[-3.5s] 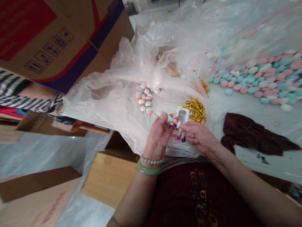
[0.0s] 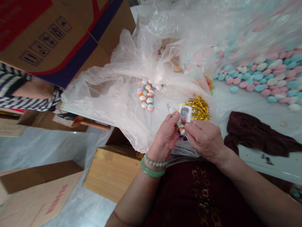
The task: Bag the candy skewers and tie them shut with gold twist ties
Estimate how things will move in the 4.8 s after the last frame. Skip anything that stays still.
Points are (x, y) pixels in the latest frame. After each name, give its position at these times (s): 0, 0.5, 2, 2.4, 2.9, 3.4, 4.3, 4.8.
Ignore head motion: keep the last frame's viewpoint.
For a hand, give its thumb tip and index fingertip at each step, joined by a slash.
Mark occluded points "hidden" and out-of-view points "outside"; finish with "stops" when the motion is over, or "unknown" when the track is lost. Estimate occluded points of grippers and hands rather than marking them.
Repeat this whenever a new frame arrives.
pastel candy skewer: (179, 124) (179, 126) (170, 113) (171, 115) (172, 112) (174, 111) (173, 111) (171, 111)
clear printed candy bag: (177, 121) (178, 124) (169, 112) (168, 113) (170, 111) (172, 110) (171, 110) (168, 110)
left hand: (182, 112)/(182, 116) (179, 113)/(179, 115) (183, 120)/(179, 123) (186, 127)/(180, 131) (181, 114)/(179, 120) (182, 117)/(182, 121) (181, 111)/(184, 113) (179, 111)/(185, 110)
right hand: (187, 129)/(187, 133) (187, 135)/(187, 138) (189, 123)/(184, 118) (186, 120)/(177, 116) (189, 124)/(183, 115) (189, 122)/(183, 110) (188, 123)/(179, 121) (182, 115)/(183, 120)

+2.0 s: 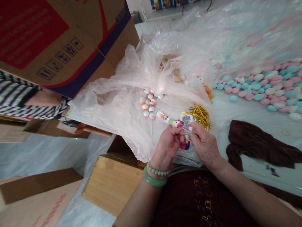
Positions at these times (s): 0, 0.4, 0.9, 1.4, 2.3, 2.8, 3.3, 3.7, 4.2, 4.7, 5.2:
pastel candy skewer: (172, 122) (172, 124) (174, 121) (175, 120) (174, 120) (172, 121) (166, 118) (175, 123) (179, 111) (177, 113) (176, 113)
clear printed candy bag: (170, 121) (169, 122) (172, 120) (174, 119) (172, 119) (169, 120) (165, 116) (171, 122) (179, 112) (177, 113) (176, 113)
left hand: (184, 129)/(180, 132) (187, 136)/(181, 141) (182, 123)/(181, 129) (183, 126)/(183, 130) (182, 121)/(185, 122) (181, 121)/(187, 119) (178, 119)/(181, 124) (183, 122)/(186, 120) (183, 124)/(184, 133) (174, 124)/(173, 130) (175, 125)/(175, 130)
right hand: (191, 132)/(185, 127) (187, 129)/(179, 125) (190, 133)/(184, 124) (190, 131)/(184, 119) (189, 132)/(180, 130) (183, 124)/(184, 130) (181, 131)/(178, 127) (182, 128)/(181, 131) (176, 121)/(177, 117) (197, 137)/(195, 140) (200, 132)/(196, 135)

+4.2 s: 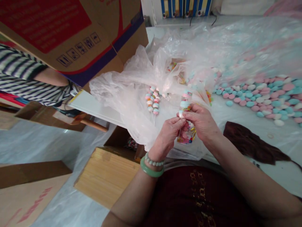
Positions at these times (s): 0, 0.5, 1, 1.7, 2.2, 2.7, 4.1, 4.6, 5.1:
pastel candy skewer: (184, 106) (181, 109) (180, 110) (181, 111) (185, 110) (187, 111) (176, 133) (150, 151) hidden
clear printed candy bag: (184, 107) (181, 109) (180, 110) (181, 111) (185, 110) (187, 111) (176, 133) (152, 151) hidden
gold twist tie: hidden hidden hidden (194, 114) (182, 119) (184, 121) (179, 116) (156, 152) hidden
left hand: (187, 117)/(187, 126) (178, 118)/(176, 124) (178, 120)/(178, 124) (181, 121)/(180, 125) (186, 120)/(182, 128) (187, 120)/(183, 128) (172, 115)/(192, 129) (147, 154)/(152, 146) (112, 138)/(110, 137)
right hand: (182, 114)/(182, 112) (196, 134)/(194, 137) (199, 130)/(195, 132) (196, 118)/(194, 119) (185, 124)/(184, 123) (190, 127)/(188, 129) (181, 125)/(183, 128) (160, 147)/(165, 152) (155, 115)/(158, 118)

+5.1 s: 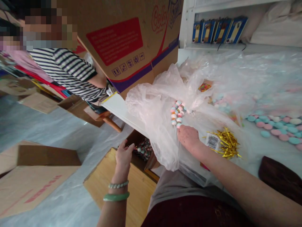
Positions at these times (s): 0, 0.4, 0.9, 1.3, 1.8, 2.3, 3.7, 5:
pastel candy skewer: (180, 118) (191, 123) (199, 126) (201, 127) (199, 129) (198, 130) (201, 118) (221, 119)
clear printed candy bag: hidden hidden hidden hidden hidden hidden (207, 155) (212, 142)
left hand: (134, 143)/(132, 141) (165, 125)/(167, 123) (184, 113)/(186, 115) (184, 114)/(186, 112) (189, 117)/(190, 117) (191, 120)/(192, 119) (192, 134)/(193, 129) (245, 164)/(235, 162)
right hand: (179, 129)/(180, 132) (200, 132)/(198, 132) (208, 133)/(204, 134) (211, 136)/(205, 136) (209, 139)/(203, 140) (208, 141)/(202, 140) (207, 126)/(204, 125) (232, 131)/(233, 132)

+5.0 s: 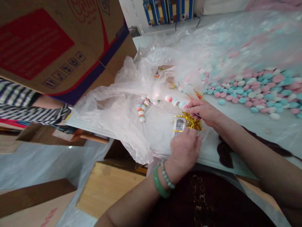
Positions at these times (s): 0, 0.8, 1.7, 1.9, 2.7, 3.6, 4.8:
pastel candy skewer: (178, 103) (191, 111) (178, 107) (174, 110) (171, 111) (175, 110) (169, 109)
clear printed candy bag: (180, 127) (180, 133) (168, 121) (163, 124) (160, 125) stops
left hand: (201, 138)/(196, 138) (172, 131)/(173, 137) (171, 122)/(171, 121) (168, 122)/(167, 124) (160, 120)/(159, 126) (150, 120)/(155, 128) (159, 120)/(160, 124)
right hand: (187, 112)/(189, 112) (191, 121)/(193, 121) (172, 130)/(175, 127) (172, 130)/(175, 128) (171, 129)/(173, 130) (174, 124)/(179, 129) (170, 127)/(174, 130)

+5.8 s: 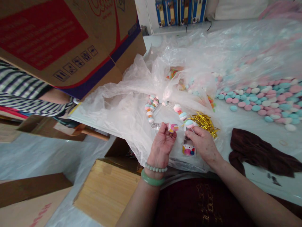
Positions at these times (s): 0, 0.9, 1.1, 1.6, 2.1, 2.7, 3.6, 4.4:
pastel candy skewer: (183, 116) (171, 133) (172, 134) (175, 132) (176, 133) (175, 133) (172, 131) (170, 130)
clear printed candy bag: (165, 127) (152, 125) (156, 125) (161, 124) (163, 126) (165, 123) (161, 125) (165, 125)
left hand: (163, 124)/(166, 126) (151, 119)/(154, 122) (157, 119)/(163, 126) (167, 123)/(169, 123) (169, 123)/(173, 126) (169, 123)/(176, 125) (163, 120)/(167, 122) (164, 120)/(170, 124)
right hand: (187, 131)/(185, 135) (188, 146)/(184, 145) (186, 144)/(182, 146) (185, 144)/(182, 147) (189, 143)/(187, 147) (183, 145)/(183, 146) (188, 143)/(188, 147) (174, 142)/(176, 145)

